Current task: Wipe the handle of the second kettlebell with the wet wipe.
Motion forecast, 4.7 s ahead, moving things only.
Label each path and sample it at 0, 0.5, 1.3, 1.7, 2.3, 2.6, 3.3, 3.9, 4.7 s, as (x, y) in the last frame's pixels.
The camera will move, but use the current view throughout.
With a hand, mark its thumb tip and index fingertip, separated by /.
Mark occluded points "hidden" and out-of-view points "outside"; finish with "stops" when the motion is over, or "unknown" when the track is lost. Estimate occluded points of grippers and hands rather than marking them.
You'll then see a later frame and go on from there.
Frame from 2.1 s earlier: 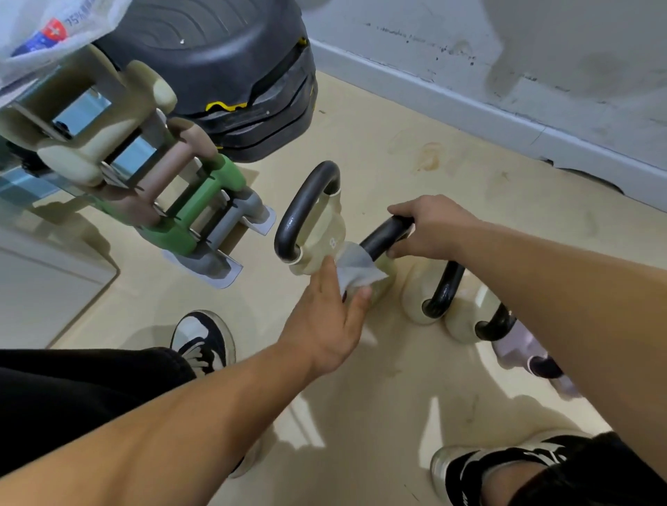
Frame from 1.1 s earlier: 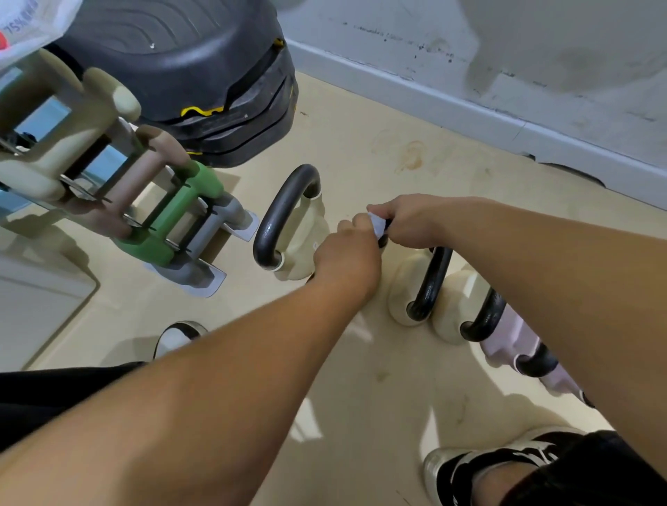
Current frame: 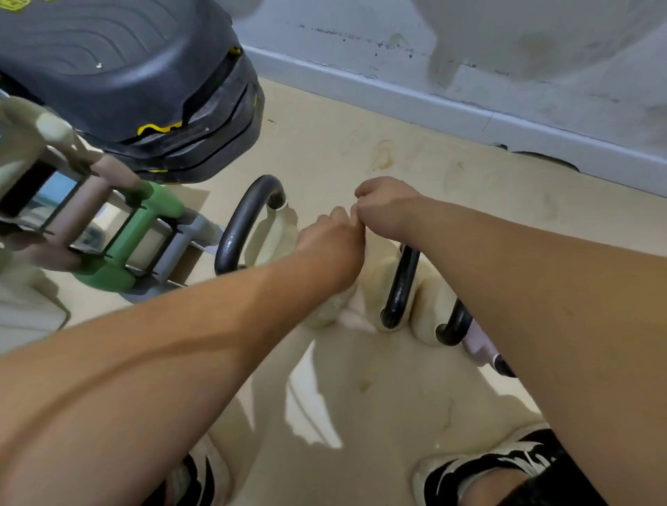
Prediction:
white wet wipe: (338, 246) (343, 246) (324, 259) (266, 277) (297, 296) (306, 295) (265, 287) (306, 258) (286, 277)
large cream kettlebell with black handle: (333, 297) (352, 270) (277, 308) (200, 366) (213, 392) stops
left hand: (340, 248)/(346, 231) (314, 282)/(339, 219) (301, 295)/(316, 234) (256, 282)/(256, 268) (303, 303)/(296, 294) (262, 310)/(274, 281) (261, 255)/(259, 265) (313, 273)/(309, 270) (248, 303)/(263, 278)
right hand: (370, 205)/(362, 210) (368, 220)/(361, 210) (353, 215)/(351, 198) (349, 243)/(345, 244) (284, 291)/(296, 301) (316, 270)/(305, 272) (352, 267)/(352, 269) (315, 275)/(307, 277) (300, 260)/(294, 268)

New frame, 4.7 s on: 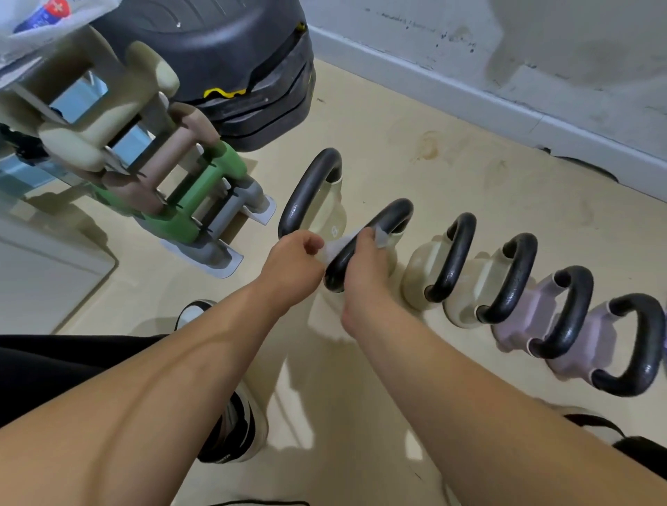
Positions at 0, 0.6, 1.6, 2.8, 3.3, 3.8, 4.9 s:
white wet wipe: (349, 243) (386, 205) (414, 207) (407, 191) (374, 231) (373, 268) (371, 248)
large cream kettlebell with black handle: (367, 248) (365, 253) (362, 261) (402, 259) (405, 237) (390, 250) (370, 223)
left hand: (310, 263)/(323, 244) (329, 270)/(335, 244) (315, 262)/(334, 246) (401, 236)/(398, 242) (400, 265)/(387, 267) (348, 273)/(357, 221) (363, 245)/(361, 245)
right hand: (368, 228)/(355, 237) (396, 200)/(391, 205) (375, 199)/(363, 221) (455, 170)/(432, 187) (413, 216)/(404, 222) (403, 212)/(393, 225) (367, 192)/(380, 207)

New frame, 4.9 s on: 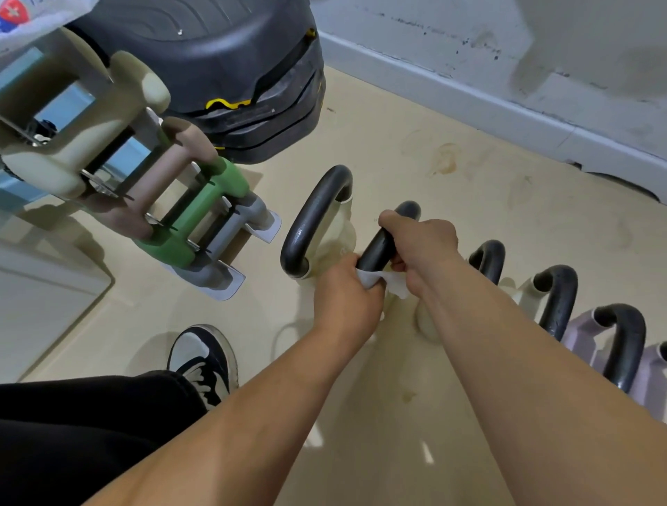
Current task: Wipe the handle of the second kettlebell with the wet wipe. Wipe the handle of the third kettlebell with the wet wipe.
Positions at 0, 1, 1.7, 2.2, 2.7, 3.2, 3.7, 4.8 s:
white wet wipe: (384, 281) (422, 220) (453, 271) (508, 275) (504, 266) (506, 261) (509, 256) (483, 242)
large cream kettlebell with black handle: (384, 256) (370, 271) (377, 251) stops
small cream kettlebell with black handle: (479, 266) (479, 266) (479, 266) (533, 298) (535, 288) (527, 303) (517, 320) (472, 302)
left hand: (374, 276)/(373, 276) (394, 215)/(393, 213) (453, 273)/(456, 284) (508, 272)/(518, 266) (511, 276)/(499, 244) unknown
right hand: (380, 216)/(394, 231) (480, 192)/(469, 194) (522, 286)/(509, 285) (539, 236)/(539, 228) (524, 243)/(533, 243) unknown

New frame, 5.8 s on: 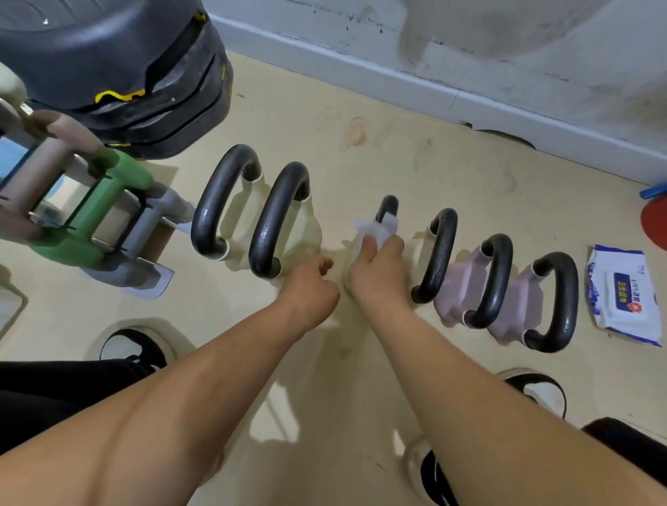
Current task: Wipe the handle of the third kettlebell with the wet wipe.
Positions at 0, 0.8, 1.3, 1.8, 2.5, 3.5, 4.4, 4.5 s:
white wet wipe: (375, 231) (365, 258) (374, 216) (376, 207) (354, 219) (413, 202) hidden hidden
small cream kettlebell with black handle: (377, 240) (376, 238) (365, 264) (366, 260) (375, 275) hidden (379, 262) (377, 263)
left hand: (326, 289)/(328, 261) (320, 298)/(321, 266) (327, 291)/(329, 262) (338, 259)/(339, 229) (355, 217)/(344, 233) (394, 225)/(407, 221) (388, 213)/(392, 217) (389, 212)/(391, 218)
right hand: (370, 245)/(382, 241) (359, 280)/(385, 250) (384, 211)/(382, 216) (378, 214)/(390, 210) (368, 197)/(362, 223) (421, 183)/(426, 186) (439, 169)/(425, 172) (441, 167)/(425, 169)

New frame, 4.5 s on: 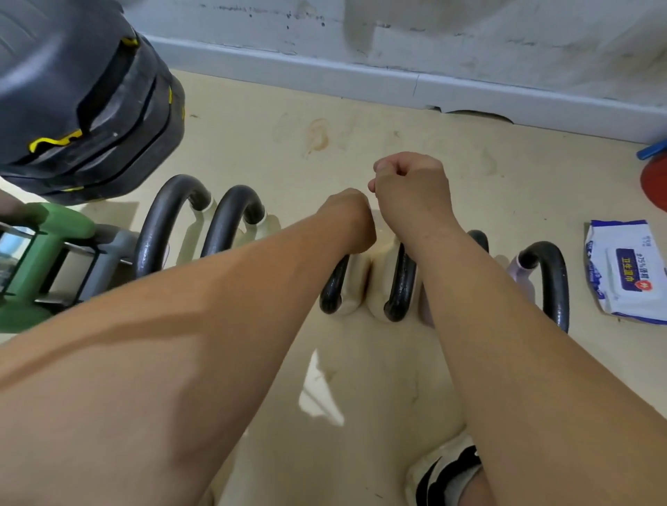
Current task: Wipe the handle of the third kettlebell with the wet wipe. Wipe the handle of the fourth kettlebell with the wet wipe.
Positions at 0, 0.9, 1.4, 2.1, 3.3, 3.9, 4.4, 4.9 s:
white wet wipe: hidden (343, 239) (299, 303) hidden hidden (445, 293) hidden hidden
small cream kettlebell with black handle: (343, 282) (345, 268) (336, 278) (325, 258) (318, 261) (326, 246) stops
small cream kettlebell with black handle: (391, 282) (391, 282) (391, 282) (391, 282) (391, 282) (412, 269) (414, 275) (415, 281)
left hand: (350, 223)/(353, 229) (349, 257)/(355, 268) (284, 299)/(301, 309) (326, 279)/(325, 274) (321, 329)/(334, 330) (429, 336)/(440, 286) (435, 269)/(429, 232) (427, 220)/(425, 225)
right hand: (389, 170)/(371, 176) (339, 218)/(352, 211) (340, 224)/(343, 232) (313, 227)/(326, 223) (429, 207)/(421, 224) (431, 221)/(419, 240) (447, 211)/(449, 223) (456, 208)/(442, 218)

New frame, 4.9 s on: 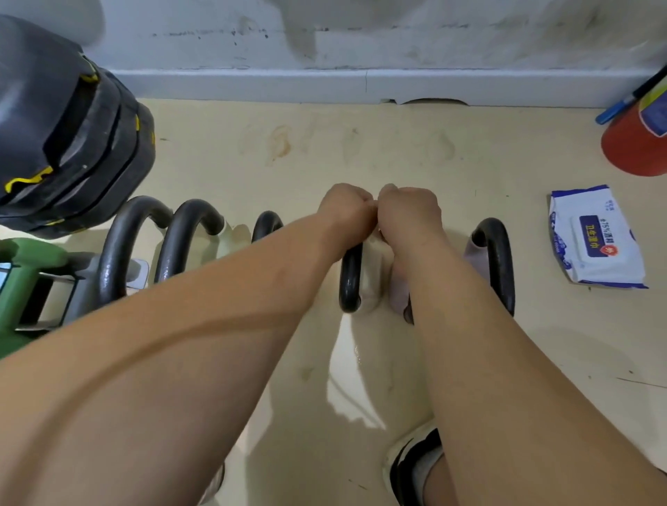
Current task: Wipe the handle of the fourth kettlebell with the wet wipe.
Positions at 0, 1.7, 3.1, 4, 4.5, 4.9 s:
white wet wipe: hidden (358, 223) (362, 234) (359, 216) (327, 241) (317, 250)
small cream kettlebell with black handle: (360, 271) (359, 282) (357, 254) (358, 274) (346, 267) (332, 270)
left hand: (369, 211)/(365, 216) (365, 256)/(362, 221) (320, 325)/(313, 279) (339, 303)/(345, 285) (354, 288)/(351, 285) (321, 296)/(323, 290)
right hand: (392, 196)/(378, 208) (351, 216)/(368, 213) (346, 265)/(355, 251) (344, 239)/(338, 229) (324, 216)/(315, 215) (312, 221)/(307, 227)

